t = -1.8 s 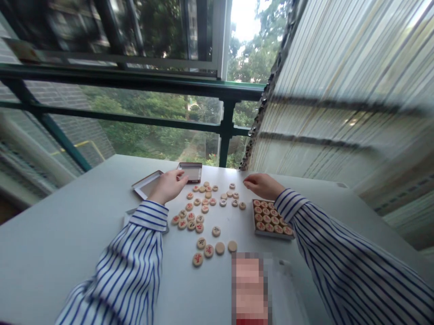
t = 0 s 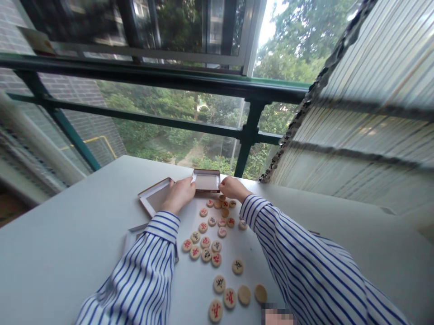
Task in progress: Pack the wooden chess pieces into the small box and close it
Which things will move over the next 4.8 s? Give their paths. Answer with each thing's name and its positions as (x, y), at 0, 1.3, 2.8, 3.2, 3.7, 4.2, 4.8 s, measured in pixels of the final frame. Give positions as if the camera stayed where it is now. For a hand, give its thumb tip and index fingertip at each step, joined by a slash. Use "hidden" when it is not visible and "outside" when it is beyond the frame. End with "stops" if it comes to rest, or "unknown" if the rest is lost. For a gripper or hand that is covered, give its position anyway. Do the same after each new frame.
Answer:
printed cardboard chess box lid: (206, 181) (278, 193) (317, 207) (322, 222) (324, 234) (325, 247) (325, 243)
left hand: (194, 183)/(194, 185) (263, 198)/(257, 187) (304, 212)/(293, 194) (309, 213)/(299, 199) (309, 210)/(294, 194) (317, 220)/(308, 209) (316, 224)/(312, 216)
right hand: (222, 186)/(222, 189) (301, 205)/(293, 204) (358, 227)/(339, 208) (367, 223)/(344, 215) (368, 220)/(341, 216) (355, 221)/(331, 221) (357, 225)/(331, 216)

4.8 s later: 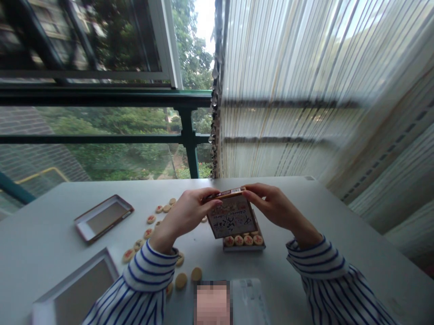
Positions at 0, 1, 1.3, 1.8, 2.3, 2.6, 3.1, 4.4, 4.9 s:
printed cardboard chess box lid: (231, 214) (227, 195) (228, 199) (229, 203) (228, 207) (226, 199) (226, 192) (225, 193) (226, 189)
left hand: (221, 201)/(225, 196) (209, 189)/(209, 187) (210, 195)/(209, 195) (214, 193)/(211, 178) (217, 197)/(218, 187) (211, 193)/(212, 185) (208, 188)/(207, 183) (204, 183)/(209, 190) (210, 194)/(209, 180)
right hand: (246, 193)/(238, 191) (250, 191)/(244, 184) (251, 192)/(244, 187) (249, 196)/(242, 188) (247, 198)/(240, 186) (248, 196)/(243, 181) (250, 195)/(242, 183) (253, 190)/(245, 183) (254, 188)/(248, 178)

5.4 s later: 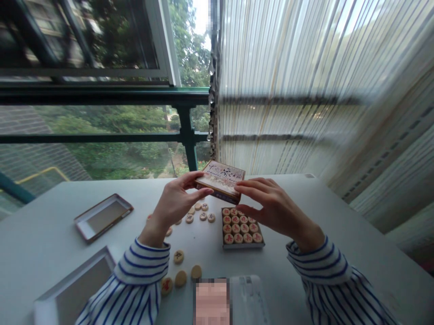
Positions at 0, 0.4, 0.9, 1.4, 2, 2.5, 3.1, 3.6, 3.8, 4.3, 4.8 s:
printed cardboard chess box lid: (222, 181) (222, 181) (226, 183) (230, 186) (239, 195) (240, 195) (240, 196) (229, 209) (233, 215) (237, 217) (237, 218)
left hand: (211, 191)/(206, 174) (212, 192)/(207, 175) (209, 194)/(210, 180) (213, 198)/(215, 184) (224, 204)/(225, 190) (224, 202)/(226, 190) (224, 212)/(226, 190) (205, 244)/(198, 196) (203, 267)/(194, 212) (203, 296)/(202, 234) (205, 269)/(203, 223)
right hand: (240, 208)/(234, 190) (244, 203)/(237, 189) (250, 199)/(244, 185) (254, 198)/(248, 184) (264, 205)/(257, 192) (263, 202)/(256, 190) (263, 203)/(256, 192) (257, 219)/(247, 206) (264, 229)/(254, 214) (267, 233)/(259, 219) (265, 232)/(259, 217)

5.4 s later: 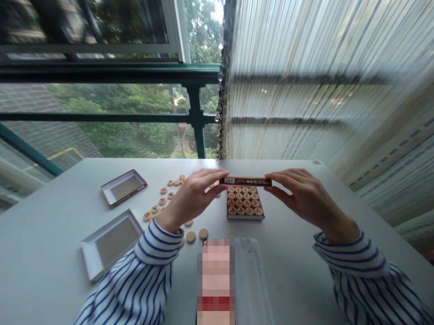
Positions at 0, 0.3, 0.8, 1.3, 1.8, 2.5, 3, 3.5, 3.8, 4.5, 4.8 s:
printed cardboard chess box lid: (245, 181) (251, 173) (253, 172) (250, 173) (248, 176) (247, 178) (248, 180) (248, 180) (248, 181) stops
left hand: (226, 188)/(231, 173) (227, 178)/(232, 167) (231, 175)/(235, 165) (231, 177)/(234, 169) (229, 178)/(233, 171) (229, 179)/(233, 174) (229, 180)/(232, 174) (229, 182)/(233, 175) (230, 183)/(232, 177) (231, 186)/(233, 181) (230, 189)/(233, 183)
right hand: (270, 190)/(266, 177) (275, 180)/(271, 170) (276, 179)/(271, 170) (271, 179)/(266, 170) (268, 181)/(263, 172) (267, 182)/(262, 175) (267, 183)/(262, 176) (267, 184)/(262, 176) (267, 185)/(262, 178) (268, 188)/(263, 181) (268, 191)/(263, 183)

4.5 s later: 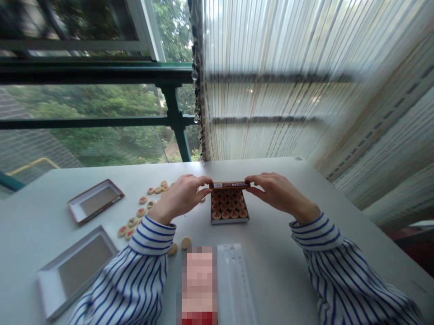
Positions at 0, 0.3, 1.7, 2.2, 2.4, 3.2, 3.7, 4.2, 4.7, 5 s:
printed cardboard chess box lid: (229, 185) (229, 187) (229, 198) (229, 201) (229, 201) (229, 202) stops
left hand: (211, 190)/(214, 184) (211, 193)/(214, 187) (210, 212)/(214, 204) (211, 217)/(216, 207) (210, 218)/(216, 208) (212, 221)/(218, 214) (213, 223)/(219, 217) (216, 221)/(220, 213) stops
right hand: (249, 189)/(245, 182) (250, 191)/(245, 184) (252, 212)/(246, 202) (252, 216)/(247, 206) (253, 217)/(248, 207) (252, 220)/(247, 213) (251, 221)/(247, 217) (250, 222)/(245, 215) (250, 222)/(244, 216) (244, 215)/(239, 205)

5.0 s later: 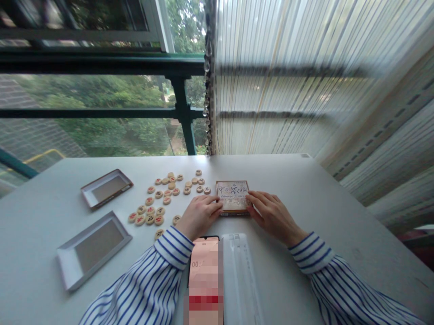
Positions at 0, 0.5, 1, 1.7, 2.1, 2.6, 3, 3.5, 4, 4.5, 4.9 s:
left hand: (221, 210)/(225, 206) (232, 204)/(231, 188) (232, 207)/(228, 184) (233, 207)/(227, 184) (232, 205)/(228, 185) (227, 205)/(229, 197) (219, 197)/(222, 194) (220, 195)/(225, 199) (220, 192)/(226, 196) (220, 190)/(221, 189) (223, 189)/(219, 187)
right hand: (250, 207)/(245, 197) (244, 207)/(240, 195) (240, 193)/(231, 184) (239, 197)/(234, 184) (245, 205)/(240, 188) (244, 205)/(240, 188) (250, 198)/(244, 188) (247, 200)/(243, 196) stops

